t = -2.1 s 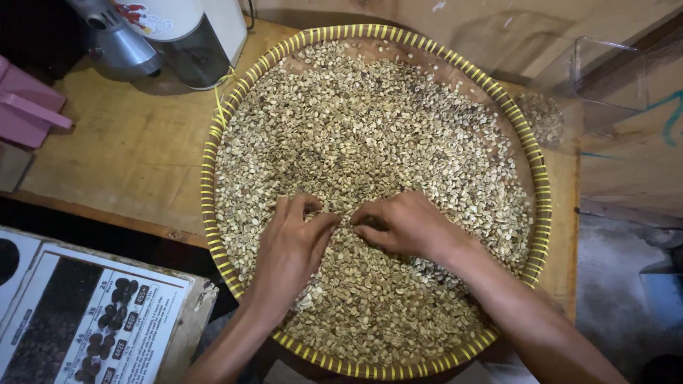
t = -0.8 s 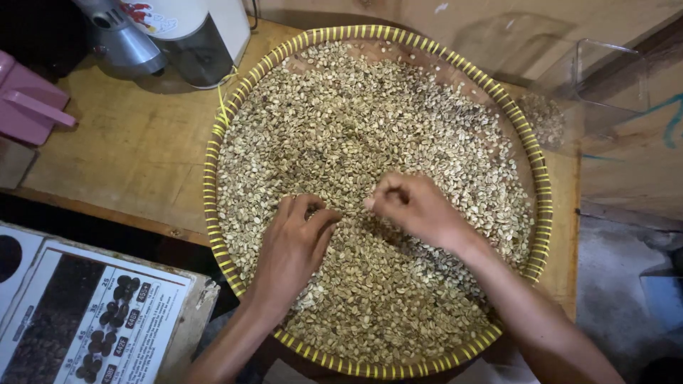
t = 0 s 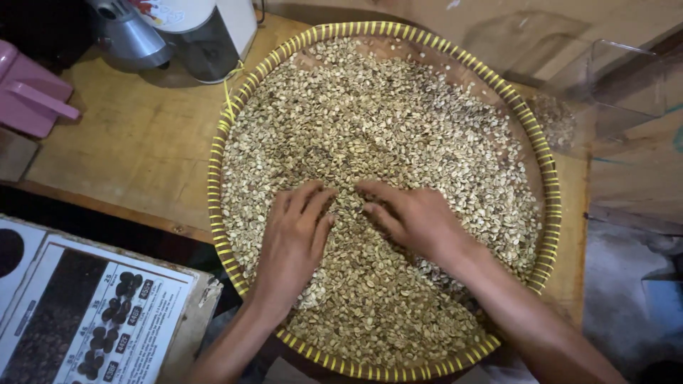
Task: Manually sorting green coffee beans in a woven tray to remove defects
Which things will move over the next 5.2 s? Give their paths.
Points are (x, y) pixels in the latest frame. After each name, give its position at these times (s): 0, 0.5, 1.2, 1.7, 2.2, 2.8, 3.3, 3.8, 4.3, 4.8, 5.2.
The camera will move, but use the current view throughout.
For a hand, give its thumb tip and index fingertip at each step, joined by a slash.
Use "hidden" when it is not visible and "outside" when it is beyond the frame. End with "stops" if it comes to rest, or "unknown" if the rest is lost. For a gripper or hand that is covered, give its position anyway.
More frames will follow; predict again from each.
left hand: (330, 218)/(335, 194) (329, 218)/(337, 206) (316, 219)/(336, 209) (317, 217)/(324, 210) (317, 219)/(326, 212) (316, 217)/(327, 212) (363, 249)/(355, 243) (325, 221)/(334, 200) (329, 219)/(333, 199) (326, 223)/(339, 209) (348, 232)/(351, 220)
right hand: (371, 217)/(357, 199) (386, 220)/(361, 203) (359, 238)/(355, 239) (369, 223)/(361, 211) (372, 219)/(362, 215) (347, 234)/(345, 236) (388, 181)/(387, 205) (371, 240)/(356, 239) (367, 210)/(353, 198) (345, 212)/(342, 204) (396, 171)/(386, 187)

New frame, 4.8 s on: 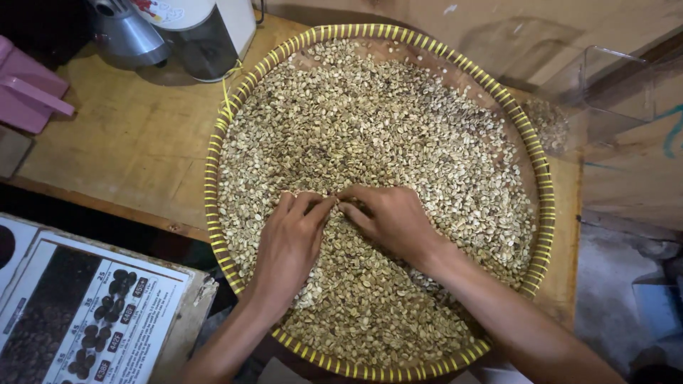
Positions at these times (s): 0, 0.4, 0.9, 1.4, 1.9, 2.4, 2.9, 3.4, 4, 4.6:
left hand: (323, 222)/(336, 209) (345, 231)/(348, 220) (346, 228)/(341, 227) (339, 227)/(342, 218) (328, 221)/(326, 202) (329, 216)/(332, 204) (333, 214)/(335, 209) (339, 244)/(348, 247) (309, 213)/(326, 193) (320, 221)/(333, 199)
right hand: (342, 212)/(339, 204) (393, 172)/(383, 188) (396, 164)/(399, 196) (401, 175)/(392, 167) (359, 231)/(338, 233) (388, 198)/(386, 183) (367, 291)/(360, 241) (378, 205)/(363, 190) (374, 224)/(360, 224) (388, 211)/(374, 204)

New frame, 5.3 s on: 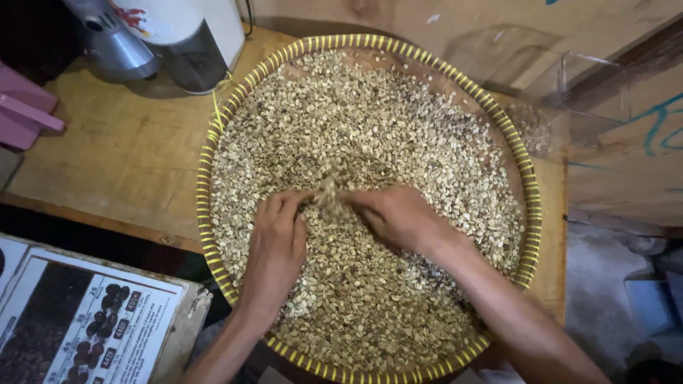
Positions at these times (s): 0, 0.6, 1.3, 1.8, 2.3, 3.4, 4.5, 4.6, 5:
left hand: (296, 224)/(313, 202) (302, 226)/(316, 197) (323, 226)/(327, 220) (321, 224)/(325, 218) (321, 223)/(325, 217) (325, 224)/(327, 220) (308, 216)/(317, 201) (303, 216)/(312, 195) (344, 254)/(359, 248)
right hand: (364, 218)/(343, 209) (377, 199)/(358, 180) (354, 228)/(343, 222) (349, 231)/(344, 228) (343, 236)/(341, 226) (382, 182)/(374, 201) (406, 167)/(379, 154) (410, 166)/(385, 156) (383, 152)/(381, 152)

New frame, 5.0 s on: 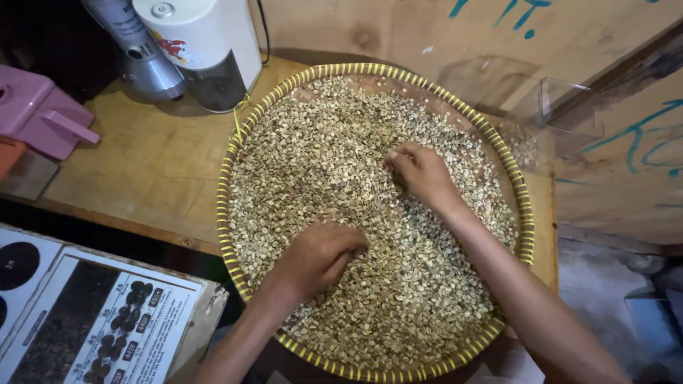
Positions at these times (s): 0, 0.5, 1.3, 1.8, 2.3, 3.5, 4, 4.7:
left hand: (351, 252)/(364, 246) (294, 221)/(305, 195) (308, 207)/(328, 199) (280, 200)/(289, 184) (316, 210)/(331, 197) (308, 224)/(320, 215) (334, 241)/(348, 238) (329, 234)/(347, 236)
right hand: (385, 160)/(383, 162) (328, 208)/(328, 205) (356, 166)/(352, 161) (316, 199)/(312, 197) (381, 190)/(379, 208) (369, 200)/(372, 193) (364, 207)/(351, 190) (377, 211)/(358, 198)

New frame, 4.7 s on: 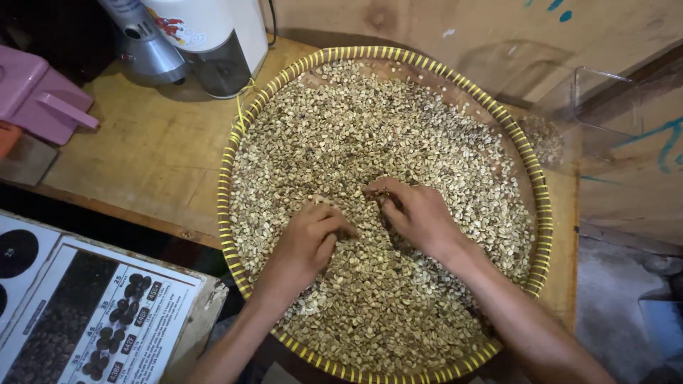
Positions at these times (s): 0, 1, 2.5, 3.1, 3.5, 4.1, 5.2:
left hand: (332, 235)/(352, 237) (329, 228)/(341, 235) (337, 224)/(341, 216) (344, 222)/(347, 198) (330, 218)/(339, 201) (322, 223)/(332, 204) (319, 221)/(331, 201)
right hand: (384, 212)/(365, 196) (388, 205)/(377, 194) (378, 226)/(372, 226) (399, 187)/(390, 192) (388, 190)/(372, 203) (356, 221)/(348, 209) (350, 218)/(347, 213)

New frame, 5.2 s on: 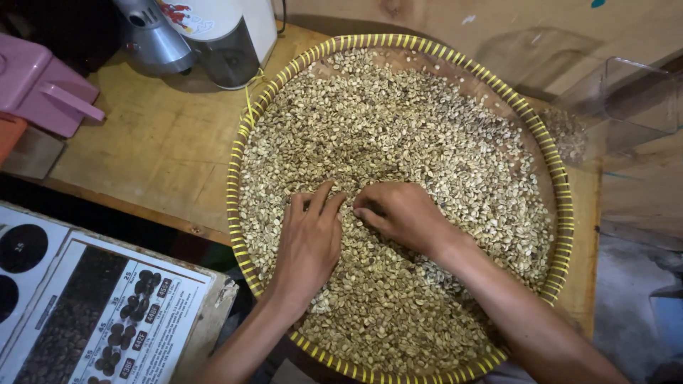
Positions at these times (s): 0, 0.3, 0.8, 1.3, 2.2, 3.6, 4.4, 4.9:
left hand: (332, 220)/(344, 199) (337, 217)/(348, 200) (350, 219)/(368, 198) (319, 202)/(330, 187) (388, 279)/(376, 242) (350, 221)/(357, 214) (349, 221)/(354, 214) (389, 258)/(387, 249)
right hand: (363, 216)/(359, 211) (397, 174)/(393, 179) (452, 136)/(464, 138) (356, 232)/(359, 215) (396, 184)/(385, 187) (386, 232)/(379, 224) (382, 229)/(376, 231) (430, 159)/(420, 175)

